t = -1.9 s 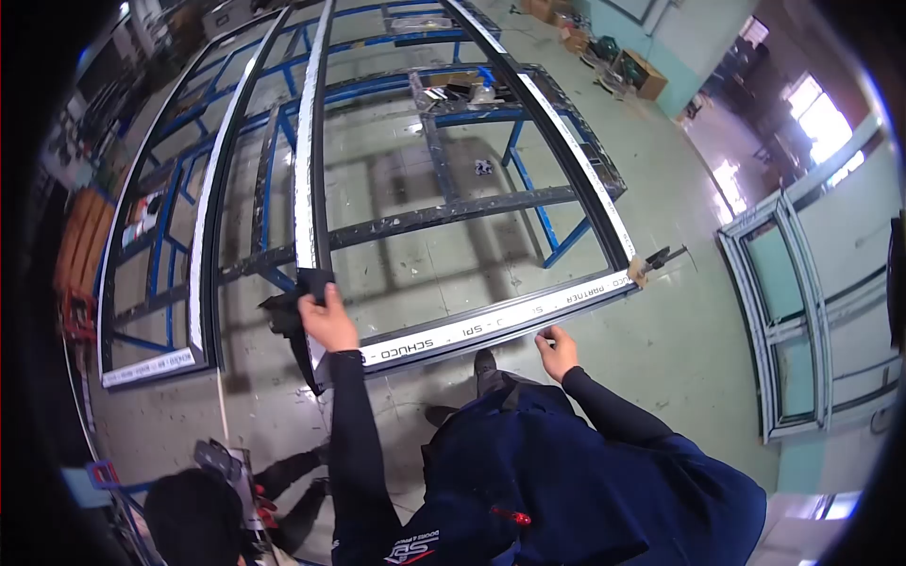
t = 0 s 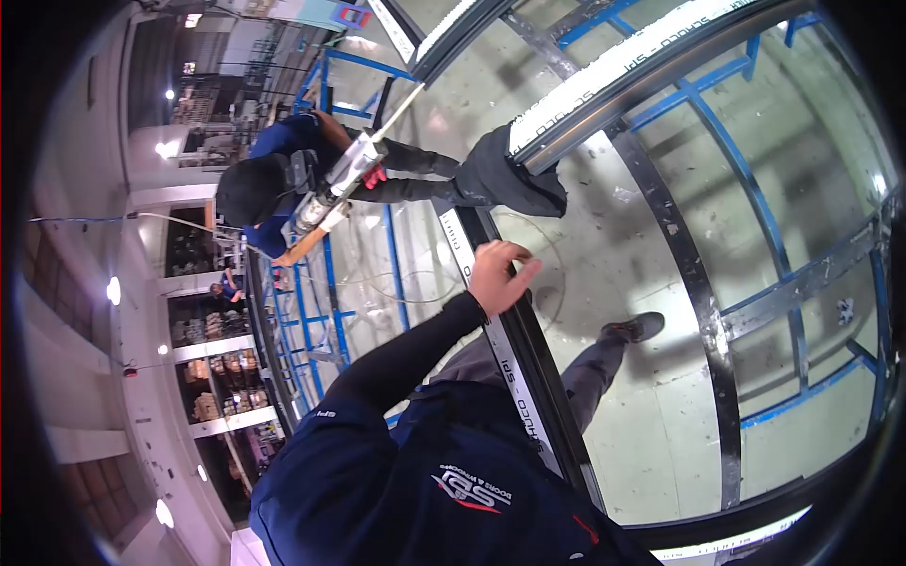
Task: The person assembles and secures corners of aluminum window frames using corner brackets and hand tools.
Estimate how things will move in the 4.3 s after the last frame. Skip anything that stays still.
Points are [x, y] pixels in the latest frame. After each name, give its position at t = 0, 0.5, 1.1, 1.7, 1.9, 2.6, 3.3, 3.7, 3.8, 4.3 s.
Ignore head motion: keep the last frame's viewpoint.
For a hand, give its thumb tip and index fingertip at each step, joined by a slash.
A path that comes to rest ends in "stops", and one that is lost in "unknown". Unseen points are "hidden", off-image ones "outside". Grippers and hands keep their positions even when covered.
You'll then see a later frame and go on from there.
black cloth: [503, 175] [503, 175] [519, 142] [529, 144] stops
brown-stained square pad: hidden [459, 278] [364, 241] [407, 220] [434, 201] stops
plain gray square pad: hidden [426, 294] [347, 253] [376, 241] [393, 234] [461, 199] hidden hidden hidden [444, 168]
left hand: [547, 271]/[540, 263] [431, 270]/[458, 253] [339, 232]/[362, 225] [365, 230]/[397, 210] [381, 230]/[406, 214] [445, 196]/[462, 197] [437, 189]/[457, 188] [417, 192]/[436, 194] [416, 189]/[432, 191] [435, 166]/[449, 179]

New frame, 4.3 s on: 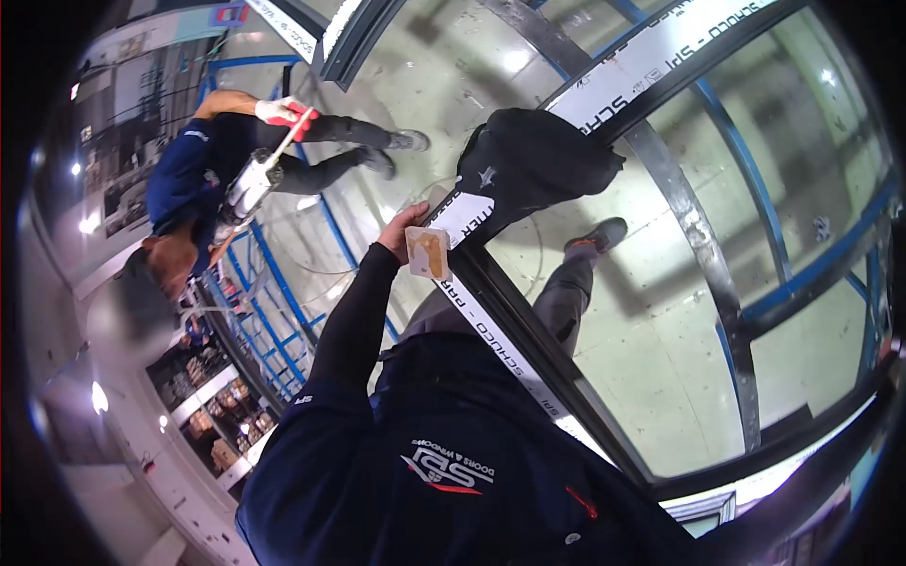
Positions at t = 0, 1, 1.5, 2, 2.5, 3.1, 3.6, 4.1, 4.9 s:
plain gray square pad: [432, 202] [447, 218] hidden hidden hidden hidden hidden hidden hidden
black C-clamp with T-handle: hidden [419, 307] [414, 295] [421, 279] stops
left hand: [423, 204]/[441, 211] [450, 193]/[473, 203] [453, 202]/[481, 208] [449, 200]/[478, 214] [447, 204]/[476, 216] [440, 204]/[468, 218] [442, 204]/[471, 219] [437, 204]/[465, 222] [447, 201]/[476, 215]

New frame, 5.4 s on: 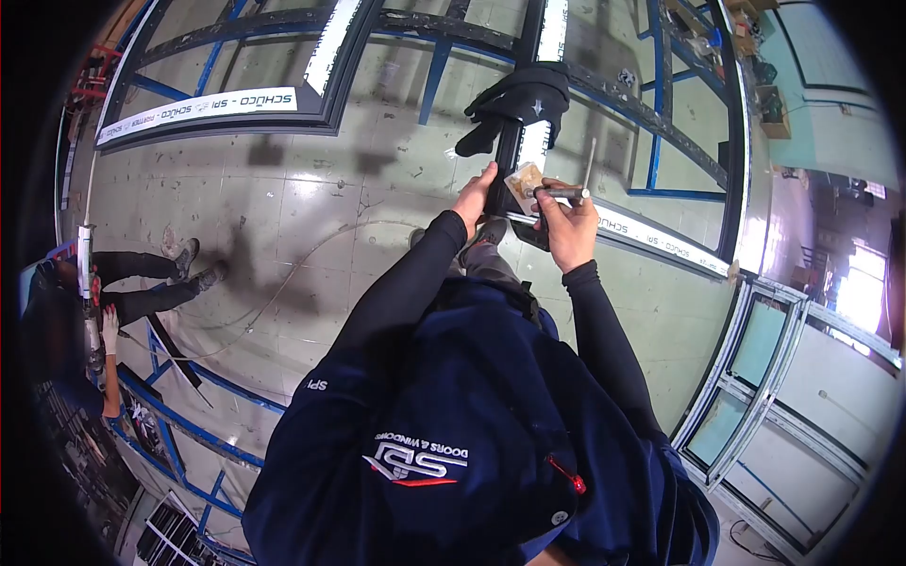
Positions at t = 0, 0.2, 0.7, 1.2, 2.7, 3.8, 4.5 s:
black C-clamp with T-handle: [542, 214] [542, 213] [569, 193] [572, 196] [547, 214] [543, 224] [548, 214]
left hand: [493, 162]/[504, 181] [495, 158]/[483, 157] [596, 190]/[597, 160] [603, 201]/[613, 173] [507, 207]/[498, 203] [511, 203]/[491, 201] [566, 219]/[548, 212]
right hand: [544, 195]/[548, 183] [543, 194]/[545, 184] [541, 197]/[564, 184] [538, 206]/[568, 183] [538, 284]/[542, 273] [582, 233]/[581, 227] [577, 229]/[595, 212]

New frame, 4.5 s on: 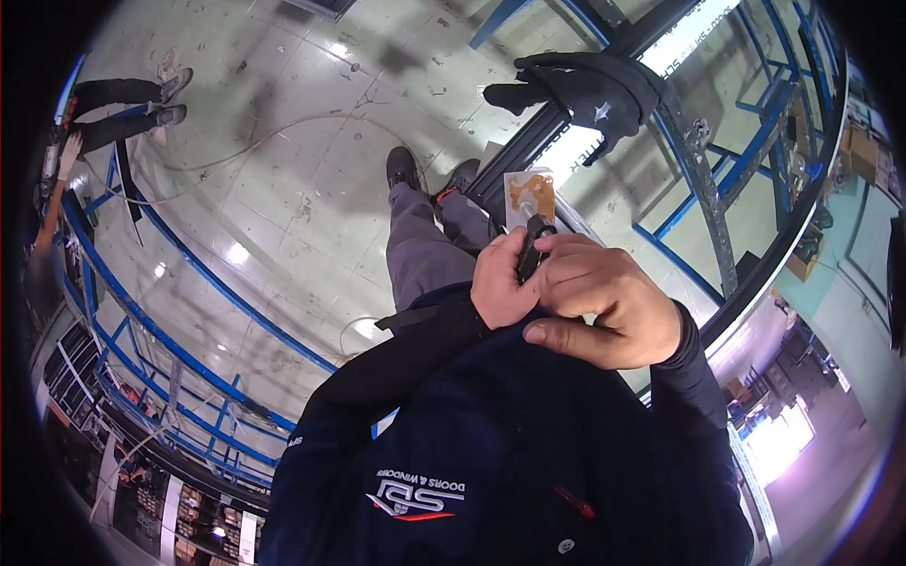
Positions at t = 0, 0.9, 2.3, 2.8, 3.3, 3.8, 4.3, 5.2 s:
black cloth: [592, 95] [592, 95] [199, 263] [336, 101] outside outside [424, 41] [377, 46]
left hand: [550, 267]/[535, 244] [493, 238]/[474, 225] [133, 304]/[165, 260] [186, 164]/[209, 157] [177, 62]/[190, 67] outside/[247, 3] outside outside
right hand: [541, 344]/[580, 334] [640, 264]/[623, 238] [222, 247]/[243, 220] [362, 43]/[375, 34] outside outside outside/[411, 1] [399, 5]/[378, 3]

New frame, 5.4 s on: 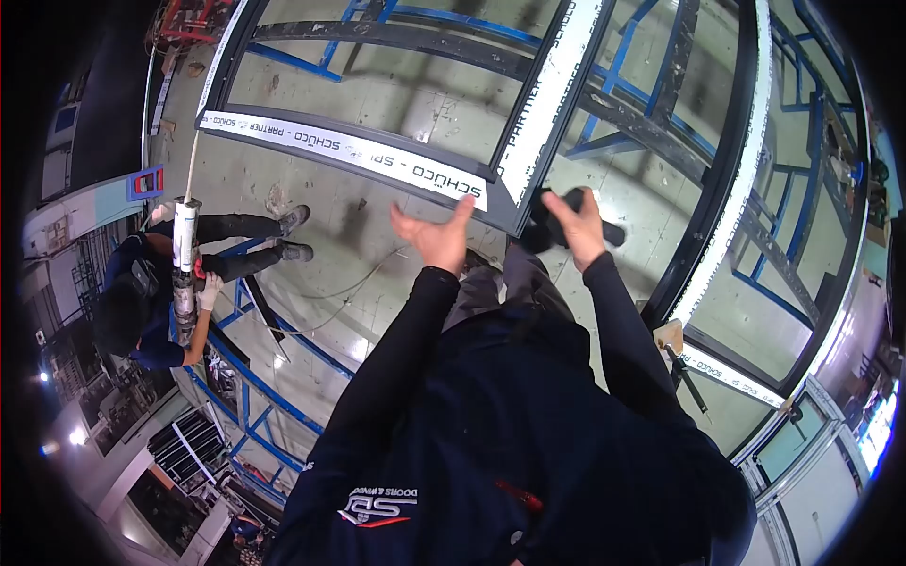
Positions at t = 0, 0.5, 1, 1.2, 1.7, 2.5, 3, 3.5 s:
black cloth: [561, 222] [527, 213] [555, 168] [565, 167] [558, 156] [567, 163] [579, 155] [566, 161]
left hand: [474, 198]/[421, 188] [466, 184]/[470, 194] [466, 181]/[470, 189] [483, 194]/[477, 195] [507, 210]/[497, 201] [506, 221]/[498, 210] [487, 196]/[491, 197] [498, 219]/[473, 211]
right hand: [547, 201]/[561, 197] [502, 130]/[531, 119] [494, 138]/[503, 139] [492, 137]/[502, 139] [493, 136]/[502, 138] [493, 139]/[501, 140] [496, 141]/[506, 139] [487, 139]/[498, 139]

